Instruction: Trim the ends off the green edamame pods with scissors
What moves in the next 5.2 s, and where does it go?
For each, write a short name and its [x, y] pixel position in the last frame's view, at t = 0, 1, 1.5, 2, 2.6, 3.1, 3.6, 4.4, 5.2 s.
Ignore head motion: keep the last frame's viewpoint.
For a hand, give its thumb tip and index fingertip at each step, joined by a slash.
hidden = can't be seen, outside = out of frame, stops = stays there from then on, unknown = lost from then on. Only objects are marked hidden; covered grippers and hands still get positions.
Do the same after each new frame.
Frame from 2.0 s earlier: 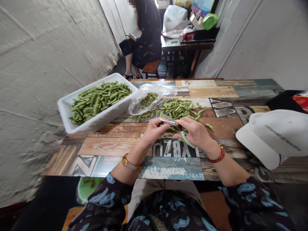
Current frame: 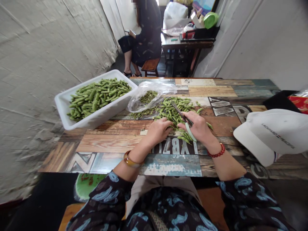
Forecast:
scissors with pale green handles: [185, 118] [178, 122] [177, 123] [179, 122] [177, 120] [177, 120] [185, 117] [180, 119] [177, 123]
left hand: [171, 128]/[172, 128] [170, 120]/[169, 119] [172, 123]/[172, 122] [170, 121]/[167, 122] [165, 117]/[161, 116] [166, 118]/[162, 117] [159, 116]/[157, 116] [167, 119]/[164, 120] [172, 122]/[172, 122]
right hand: [178, 125]/[179, 115] [175, 133]/[174, 118] [174, 133]/[173, 121] [176, 130]/[176, 121] [174, 131]/[175, 119] [175, 130]/[175, 120] [180, 125]/[181, 114] [176, 129]/[177, 117] [173, 134]/[173, 121]

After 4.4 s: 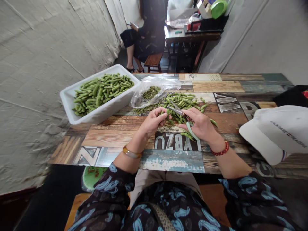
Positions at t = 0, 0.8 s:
left hand: [170, 114]/[166, 116] [175, 118]/[175, 118]

